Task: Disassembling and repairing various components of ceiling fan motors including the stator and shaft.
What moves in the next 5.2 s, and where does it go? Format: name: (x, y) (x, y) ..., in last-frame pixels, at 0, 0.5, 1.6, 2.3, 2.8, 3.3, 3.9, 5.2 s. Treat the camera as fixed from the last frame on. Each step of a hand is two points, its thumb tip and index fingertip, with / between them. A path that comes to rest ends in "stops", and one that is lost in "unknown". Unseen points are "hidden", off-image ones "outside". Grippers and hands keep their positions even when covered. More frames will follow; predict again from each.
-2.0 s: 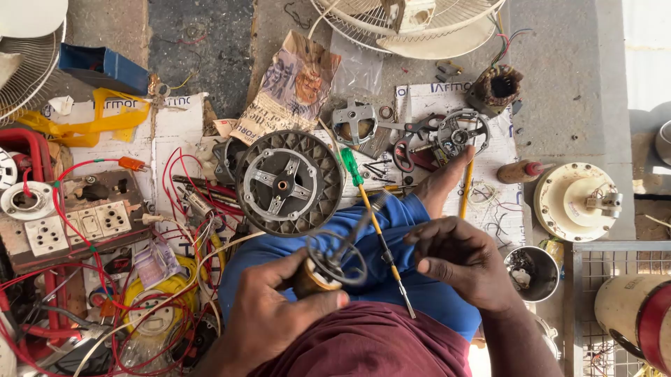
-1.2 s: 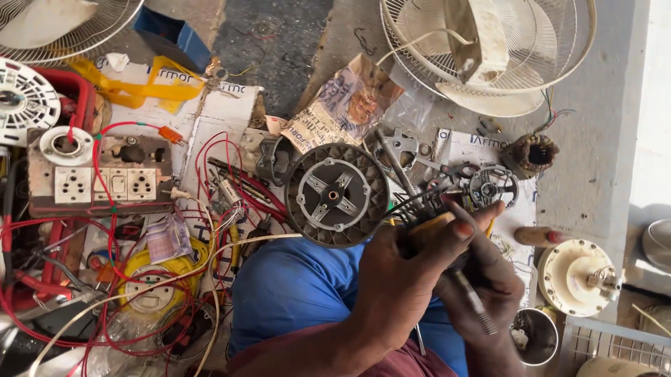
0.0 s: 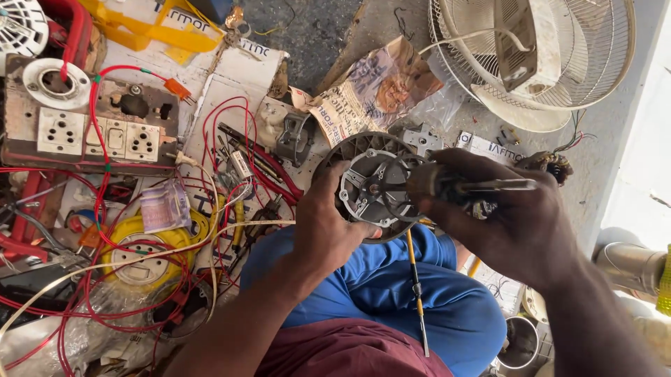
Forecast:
motor rotor with steel shaft and fan ring: (430, 185) (405, 180) (387, 185) hidden hidden hidden hidden (432, 203)
round silver motor end bracket with copper bushing: (375, 188) (379, 183) (379, 187) hidden hidden hidden (401, 199) (396, 202)
copper-wound stator with coloured leads: (545, 170) (545, 170) (545, 170) (545, 170) (589, 198) (648, 212) (482, 217) (433, 201)
left hand: (380, 229)/(351, 163) (396, 222)/(352, 169) (394, 225)/(351, 162) unknown
right hand: (434, 209)/(442, 159) (396, 201)/(400, 177) (447, 189)/(435, 135) (529, 198)/(581, 198) (565, 209)/(600, 209) (622, 248)/outside (460, 266)/(503, 169) (410, 235)/(457, 170)

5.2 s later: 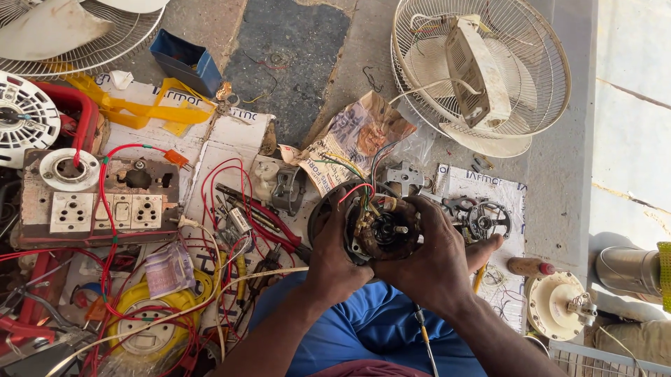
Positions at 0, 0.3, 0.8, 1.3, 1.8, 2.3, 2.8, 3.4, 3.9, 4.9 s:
motor rotor with steel shaft and fan ring: (390, 229) (388, 225) (387, 225) (391, 217) (391, 219) (391, 221) (392, 211) (386, 219) (376, 225) (384, 227)
copper-wound stator with coloured leads: (388, 227) (385, 223) (384, 223) (383, 222) (381, 224) (375, 227) (378, 217) (385, 222) (380, 215) (379, 202)
left hand: (371, 262)/(343, 189) (373, 262)/(340, 189) (388, 263)/(340, 185) (383, 256)/(341, 183) (378, 251)/(343, 189) (380, 257)/(349, 190) (379, 251)/(347, 186) (383, 265)/(354, 191) (387, 253)/(364, 192) (382, 237)/(367, 172)
right hand: (373, 261)/(404, 198) (372, 261)/(405, 199) (369, 256)/(401, 188) (372, 247)/(398, 185) (371, 254)/(390, 181) (368, 215)/(379, 185) (370, 195)/(384, 178) (366, 230)/(394, 185) (385, 268)/(405, 195) (388, 255)/(399, 195)

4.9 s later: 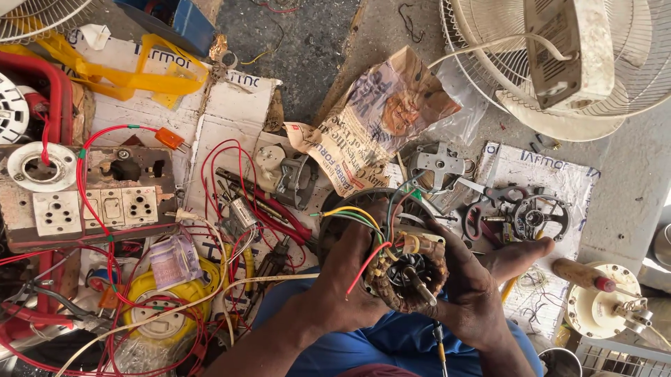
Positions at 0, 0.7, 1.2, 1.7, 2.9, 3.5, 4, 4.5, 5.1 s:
motor rotor with steel shaft and fan ring: (409, 276) hidden hidden hidden (453, 344) (433, 328) (440, 313) (449, 325) outside
round silver motor end bracket with copper bushing: hidden hidden hidden hidden (498, 342) (441, 313) (425, 287) (419, 281) outside
copper-wound stator with coloured leads: (406, 271) (458, 284) (511, 298) (619, 275) (585, 186) stops
right hand: (411, 308)/(432, 226) (437, 264)/(437, 225) outside/(641, 312) (641, 329)/outside (479, 370)/(516, 258) (410, 355)/(453, 259) (414, 304)/(413, 272) (404, 286)/(407, 270) outside

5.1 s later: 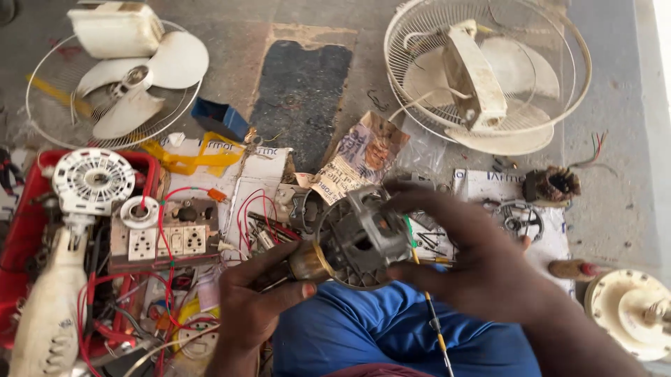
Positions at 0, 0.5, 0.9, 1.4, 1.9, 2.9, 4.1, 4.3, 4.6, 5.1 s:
motor rotor with steel shaft and fan ring: (311, 262) (324, 279) (302, 285) (268, 293) (270, 301) (341, 308) (356, 273) (320, 277) (325, 279) (304, 282)
round silver motor end bracket with copper bushing: (369, 232) (366, 261) (395, 243) (356, 232) (358, 242) (346, 225) stops
left hand: (307, 290)/(296, 245) (301, 285)/(319, 258) (285, 299)/(293, 268) (249, 308)/(263, 276) (250, 312)/(265, 280) (322, 316)/(338, 285) (552, 250)/(533, 217) (531, 216)/(516, 221) (533, 222)/(519, 224) (488, 244)/(484, 240)
right hand: (393, 277)/(379, 206) (403, 276)/(377, 238) (430, 244)/(410, 215) (366, 229)/(372, 219) (382, 264)/(376, 218) (372, 316)/(367, 293) (571, 346)/(574, 338) (560, 344)/(561, 339) (579, 346)/(579, 341) outside

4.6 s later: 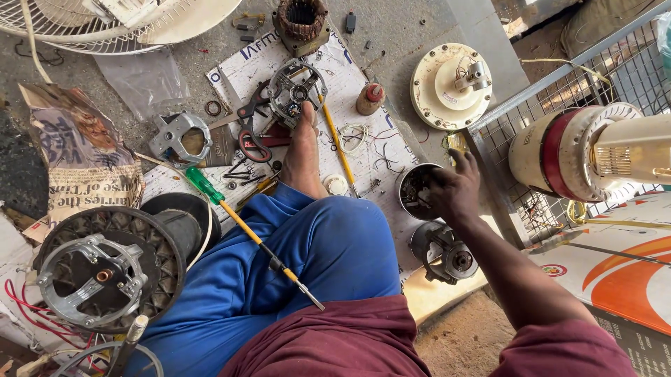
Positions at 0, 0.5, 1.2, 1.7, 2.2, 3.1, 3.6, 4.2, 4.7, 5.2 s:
motor rotor with steel shaft and fan ring: (117, 363) (124, 362) outside outside outside outside outside outside stops
small dark washer: hidden hidden hidden hidden (396, 249) (291, 319) (290, 330) (286, 333) (289, 327) (289, 323)
left hand: (310, 108)/(317, 108) (302, 151)/(309, 141) (278, 200)/(283, 181) outside/(230, 357) outside outside/(196, 373) outside outside/(194, 375) outside/(197, 372) outside/(198, 372)
right hand: (432, 179)/(430, 174) (496, 183)/(496, 179) (412, 179)/(411, 174) (431, 177)/(430, 177) (409, 249)/(410, 247) (307, 329)/(306, 321) (307, 335)/(290, 321) (303, 338)/(287, 328) (303, 335)/(291, 323) (299, 338)/(284, 325)

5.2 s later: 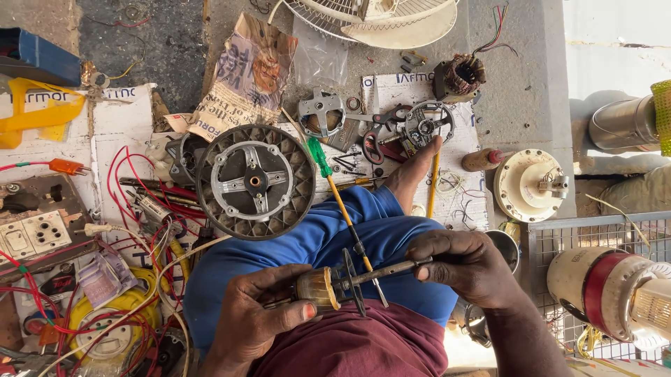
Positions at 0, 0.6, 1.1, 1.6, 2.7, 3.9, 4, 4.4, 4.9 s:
motor rotor with steel shaft and fan ring: (321, 289) (338, 289) (331, 283) (331, 276) (348, 282) (192, 287) (172, 291) (163, 261) (150, 211)
left hand: (307, 307)/(312, 273) (321, 305)/(327, 271) (313, 300)/(323, 265) (316, 294)/(318, 261) (333, 302)/(335, 268) (176, 318)/(165, 279) (161, 318)/(152, 278) (159, 283)/(145, 258) (156, 220)/(139, 196)
right hand: (419, 279)/(412, 263) (375, 304)/(366, 280) (396, 282)/(397, 267) (450, 237)/(443, 225) (397, 284)/(394, 255) (474, 145)/(477, 136) (448, 146)/(447, 133) (291, 193)/(288, 161) (284, 200)/(279, 179)

